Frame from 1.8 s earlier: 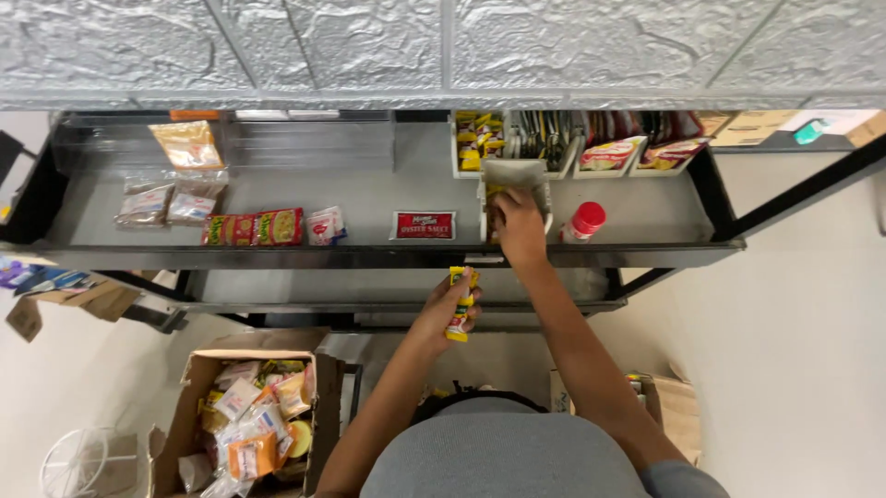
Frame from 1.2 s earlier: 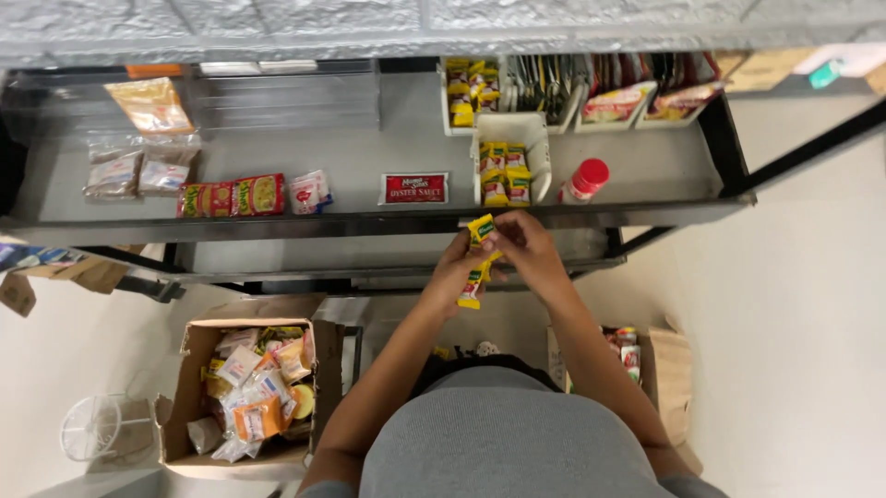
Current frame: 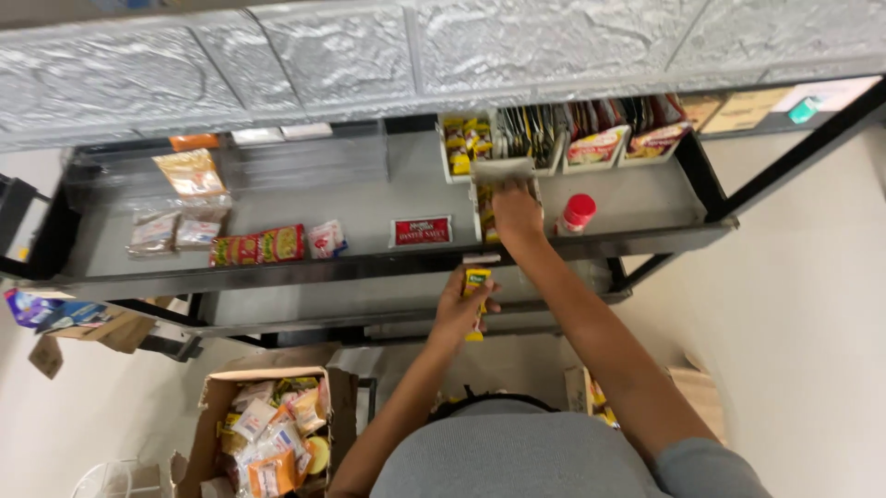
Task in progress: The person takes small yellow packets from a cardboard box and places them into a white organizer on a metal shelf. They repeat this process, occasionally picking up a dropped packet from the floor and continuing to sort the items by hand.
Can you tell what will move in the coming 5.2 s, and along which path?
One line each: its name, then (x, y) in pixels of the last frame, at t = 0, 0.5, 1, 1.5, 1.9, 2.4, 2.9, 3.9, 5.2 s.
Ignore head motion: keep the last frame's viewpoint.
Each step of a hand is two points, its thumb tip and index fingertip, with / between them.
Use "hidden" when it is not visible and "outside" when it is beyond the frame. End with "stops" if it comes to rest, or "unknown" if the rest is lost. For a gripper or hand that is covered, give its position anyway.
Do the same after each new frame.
bunch of yellow packets: (476, 299) (470, 302) (467, 303) (480, 314) (462, 312) (471, 301) (479, 299) (480, 286) (504, 254)
small yellow packet: hidden hidden (467, 279) (497, 239) (487, 228) stops
left hand: (490, 282)/(484, 272) (482, 279)/(479, 275) (464, 282)/(473, 275) (486, 283)/(491, 281) (450, 278)/(469, 283) (448, 271)/(472, 276) (474, 285)/(477, 275) (469, 276)/(470, 267) (503, 275)/(498, 265)
right hand: (503, 205)/(502, 183) (495, 220)/(488, 206) (487, 263)/(485, 256) (510, 224)/(513, 220) (500, 230)/(494, 214) (471, 328)/(468, 297) (517, 239)/(516, 228) (516, 246)/(521, 235) (528, 261)/(537, 239)

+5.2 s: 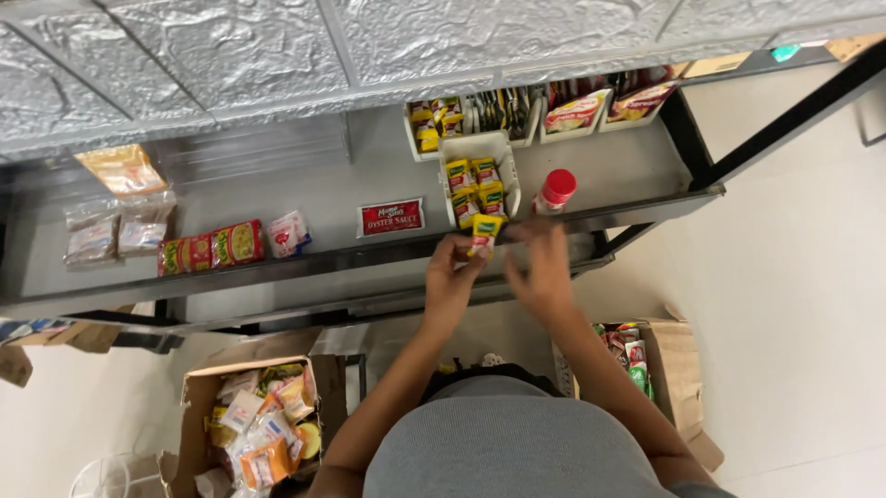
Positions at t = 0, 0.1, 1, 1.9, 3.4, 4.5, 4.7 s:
small yellow packet: hidden hidden hidden (400, 374) (448, 374) outside outside
left hand: (485, 258)/(479, 247) (481, 255)/(478, 244) (455, 268)/(448, 258) (410, 422)/(408, 425) (419, 426)/(420, 427) outside outside
right hand: (511, 244)/(519, 220) (489, 273)/(484, 247) (492, 189)/(486, 174) (469, 349)/(467, 352) (455, 389)/(448, 377) outside outside

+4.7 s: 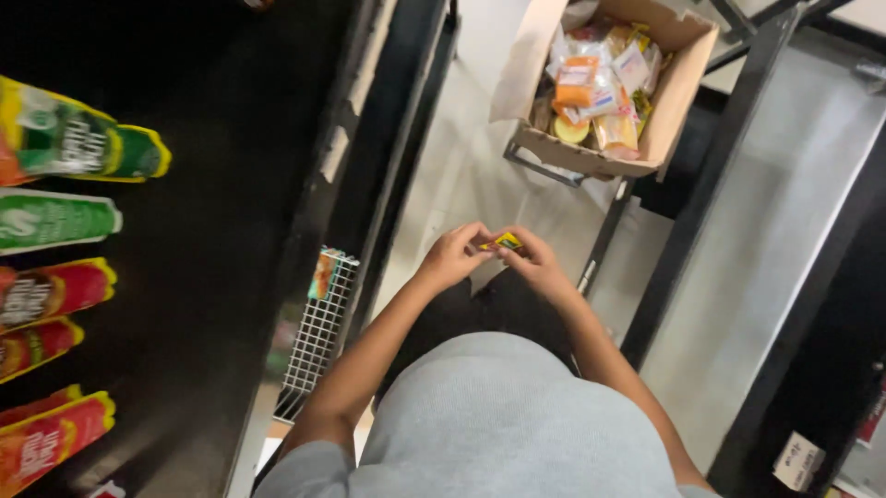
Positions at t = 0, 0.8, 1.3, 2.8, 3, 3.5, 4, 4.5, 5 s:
small yellow packet: (503, 242) (684, 165) (809, 245) outside outside outside outside hidden hidden
left hand: (495, 253)/(489, 241) (664, 179)/(649, 173) (802, 227)/(788, 228) outside outside (799, 457)/(872, 476) (668, 238)/(705, 227) (578, 127)/(587, 107) (585, 105)/(579, 90)
right hand: (501, 253)/(496, 239) (710, 169)/(712, 166) (834, 272)/(833, 268) (790, 491)/outside (795, 492)/outside (767, 472)/(808, 480) (706, 288)/(726, 277) (676, 154)/(685, 141) (650, 130)/(657, 129)

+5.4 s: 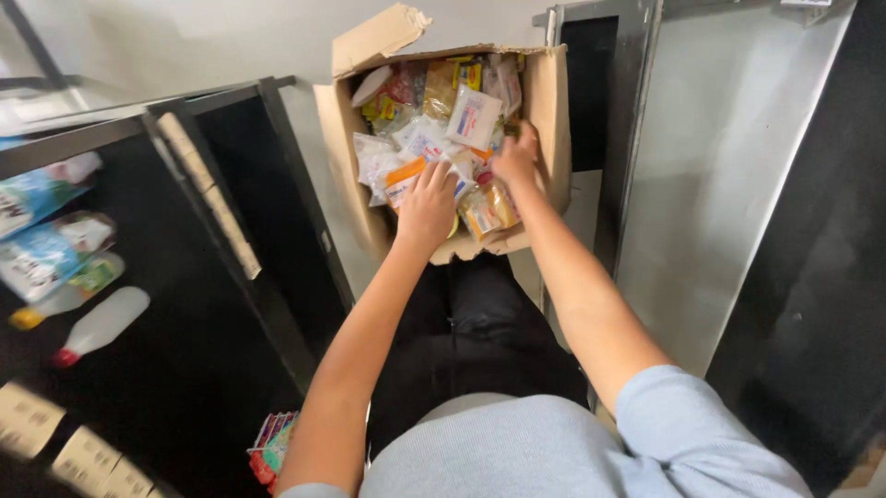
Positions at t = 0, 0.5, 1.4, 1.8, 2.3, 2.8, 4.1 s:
handful of yellow packets: hidden hidden (504, 139) (456, 180) (443, 189) (457, 193) (457, 190)
clear packet of white powder: (473, 118) (444, 110) stops
left hand: (452, 199)/(453, 177) (460, 163)/(450, 125) (485, 154)/(474, 134) (444, 153)/(464, 141) (447, 177)/(443, 154) (451, 173)/(460, 166) (467, 189)/(461, 179)
right hand: (502, 151)/(511, 134) (506, 146)/(510, 134) (499, 199)/(498, 160) (510, 170)/(501, 164) (479, 132)/(488, 125) (488, 185)/(486, 175) (526, 148)/(511, 146)

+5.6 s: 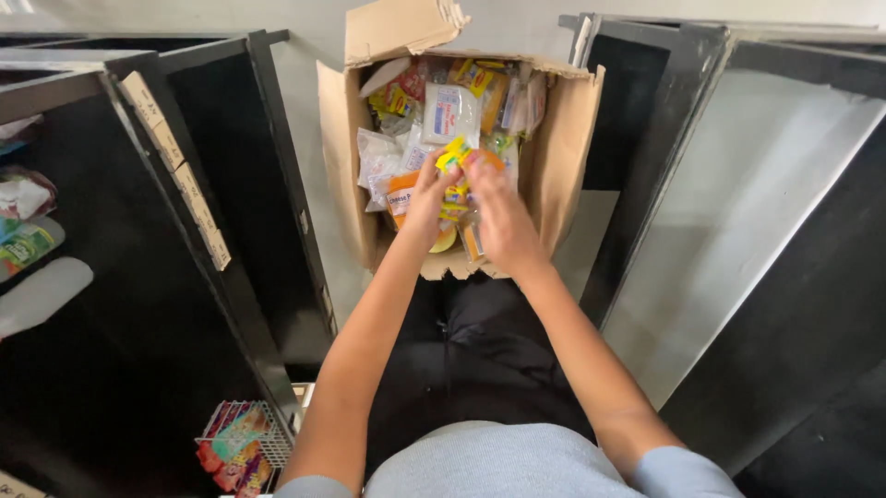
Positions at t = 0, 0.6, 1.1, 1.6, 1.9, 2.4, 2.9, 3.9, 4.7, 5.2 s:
handful of yellow packets: (453, 187) (407, 191) (408, 191) (411, 190) (410, 189) (406, 191) (407, 188) (438, 162) (444, 162) (414, 182)
yellow and red twin packet: (475, 77) (471, 72) hidden hidden hidden (451, 151) (438, 146) (451, 132) stops
left hand: (461, 171)/(455, 146) (414, 177)/(405, 156) (413, 178)/(408, 164) (415, 176)/(411, 166) (411, 175)/(409, 163) (405, 175)/(400, 166) (414, 172)/(403, 158) (446, 172)/(451, 144) (454, 173)/(455, 140) (417, 168)/(411, 154)
right hand: (491, 218)/(474, 173) (471, 98)/(456, 63) (474, 108)/(473, 89) (479, 103)/(478, 81) (486, 101)/(486, 86) (468, 155)/(468, 146) (454, 156)/(453, 147) (531, 99)/(543, 76) (516, 106)/(533, 85) (521, 105)/(532, 86)

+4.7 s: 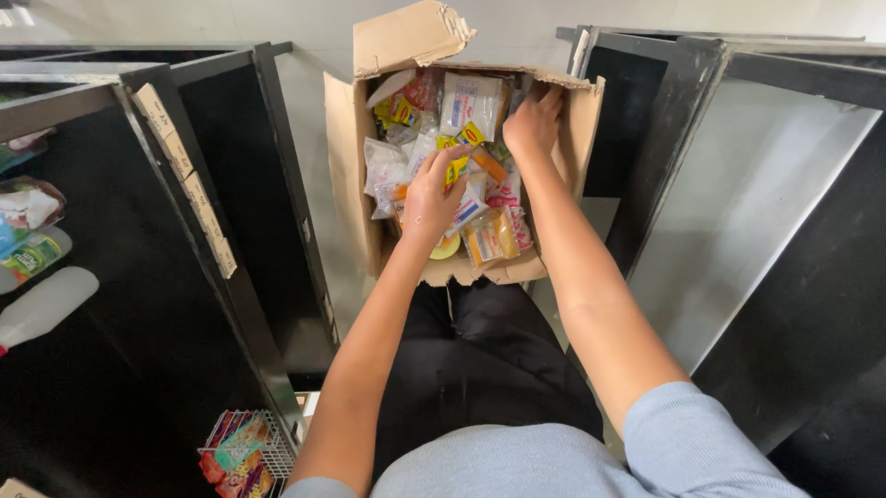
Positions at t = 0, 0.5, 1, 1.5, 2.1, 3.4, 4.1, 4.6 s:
handful of yellow packets: (454, 169) (423, 189) (415, 194) (412, 199) (429, 212) (493, 237) (512, 191) (510, 178)
yellow and red twin packet: (461, 138) (461, 138) (456, 141) (455, 141) (455, 141) (455, 141) (443, 127) (454, 126)
left hand: (464, 179)/(465, 147) (425, 174)/(419, 161) (415, 179)/(409, 164) (415, 192)/(399, 170) (418, 207)/(425, 181) (443, 238)/(444, 221) (469, 148)/(470, 119) (462, 155)/(464, 127)
right hand: (520, 114)/(537, 93) (525, 113)/(536, 95) (476, 170)/(462, 154) (464, 178)/(448, 159) (443, 205)/(436, 190) (492, 230)/(496, 221) (514, 184)/(516, 175) (515, 169)/(516, 164)

